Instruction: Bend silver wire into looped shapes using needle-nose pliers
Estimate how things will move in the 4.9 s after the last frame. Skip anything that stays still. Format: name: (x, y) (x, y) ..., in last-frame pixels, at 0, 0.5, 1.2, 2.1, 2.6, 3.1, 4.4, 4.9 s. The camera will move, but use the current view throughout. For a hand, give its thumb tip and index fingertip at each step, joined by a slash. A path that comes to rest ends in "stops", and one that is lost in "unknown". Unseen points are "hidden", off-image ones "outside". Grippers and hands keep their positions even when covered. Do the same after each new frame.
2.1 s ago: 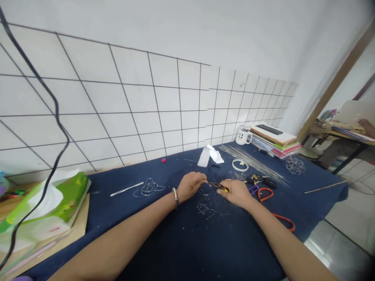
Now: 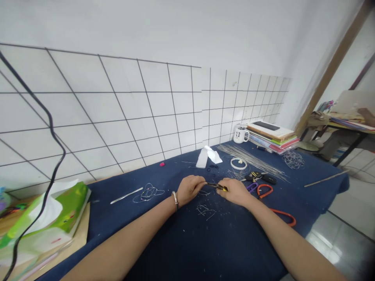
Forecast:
round silver wire loop: (205, 188) (206, 188) (206, 188) (203, 188) (203, 193) stops

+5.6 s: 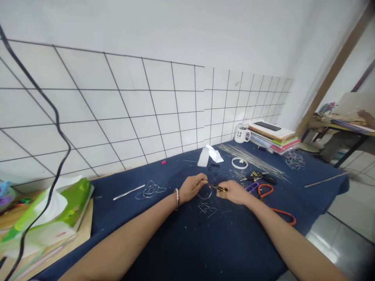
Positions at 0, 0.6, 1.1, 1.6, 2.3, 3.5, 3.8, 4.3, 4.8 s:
yellow-and-black needle-nose pliers: (219, 188) (219, 189) (219, 189) (219, 187) (220, 179) (222, 177) (219, 181) (212, 202) (215, 194)
round silver wire loop: (204, 191) (204, 191) (204, 191) (204, 189) (208, 191) (213, 186) (212, 190) (200, 175) (204, 180)
short bent silver wire piece: (212, 212) (212, 212) (212, 212) (212, 212) (212, 212) (212, 212) (212, 212) (210, 209) (211, 198)
left hand: (206, 181)/(206, 183) (206, 181)/(206, 182) (206, 181)/(206, 183) (204, 179)/(206, 181) (208, 178)/(210, 183) (208, 179)/(208, 182) (211, 183)/(210, 186) (197, 169)/(196, 173) (202, 173)/(202, 176)
right hand: (219, 195)/(222, 196) (219, 194)/(222, 195) (219, 195)/(222, 196) (219, 194)/(221, 194) (217, 183)/(218, 186) (219, 183)/(218, 186) (217, 186)/(218, 189) (213, 212)/(216, 206) (214, 202)/(215, 202)

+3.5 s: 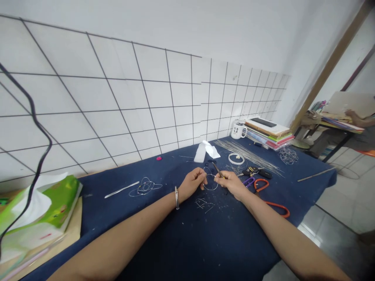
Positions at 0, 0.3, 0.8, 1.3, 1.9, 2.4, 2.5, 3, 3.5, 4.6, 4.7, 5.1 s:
yellow-and-black needle-nose pliers: (220, 173) (217, 177) (209, 197) (212, 190) (220, 174) (219, 178) (220, 178) (220, 180) (221, 176) stops
round silver wire loop: (211, 182) (210, 186) (197, 171) (201, 176) (208, 186) (211, 191) (211, 191) (211, 193) (212, 194) (210, 193) stops
short bent silver wire piece: (209, 208) (209, 208) (207, 205) (209, 193) (214, 182) hidden hidden hidden (216, 186) stops
left hand: (206, 174)/(206, 178) (209, 179)/(208, 182) (194, 165)/(193, 169) (200, 169)/(199, 172) (210, 180)/(210, 180) (211, 179)/(210, 183) (212, 179)/(210, 184) (213, 182)/(213, 185) stops
right hand: (216, 179)/(216, 181) (215, 182)/(216, 185) (211, 207)/(213, 201) (212, 197)/(213, 198) (219, 179)/(220, 183) (218, 181)/(222, 184) (218, 181)/(222, 184) (219, 185)/(221, 186) (220, 183)/(220, 184) stops

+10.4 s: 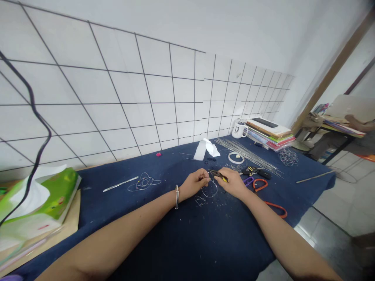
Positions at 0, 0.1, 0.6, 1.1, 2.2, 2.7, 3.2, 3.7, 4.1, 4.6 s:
right hand: (218, 178)/(219, 180) (218, 177)/(221, 180) (217, 177)/(221, 180) (217, 178)/(220, 180) (224, 177)/(221, 174) (221, 178)/(220, 175) (222, 177)/(221, 175) stops

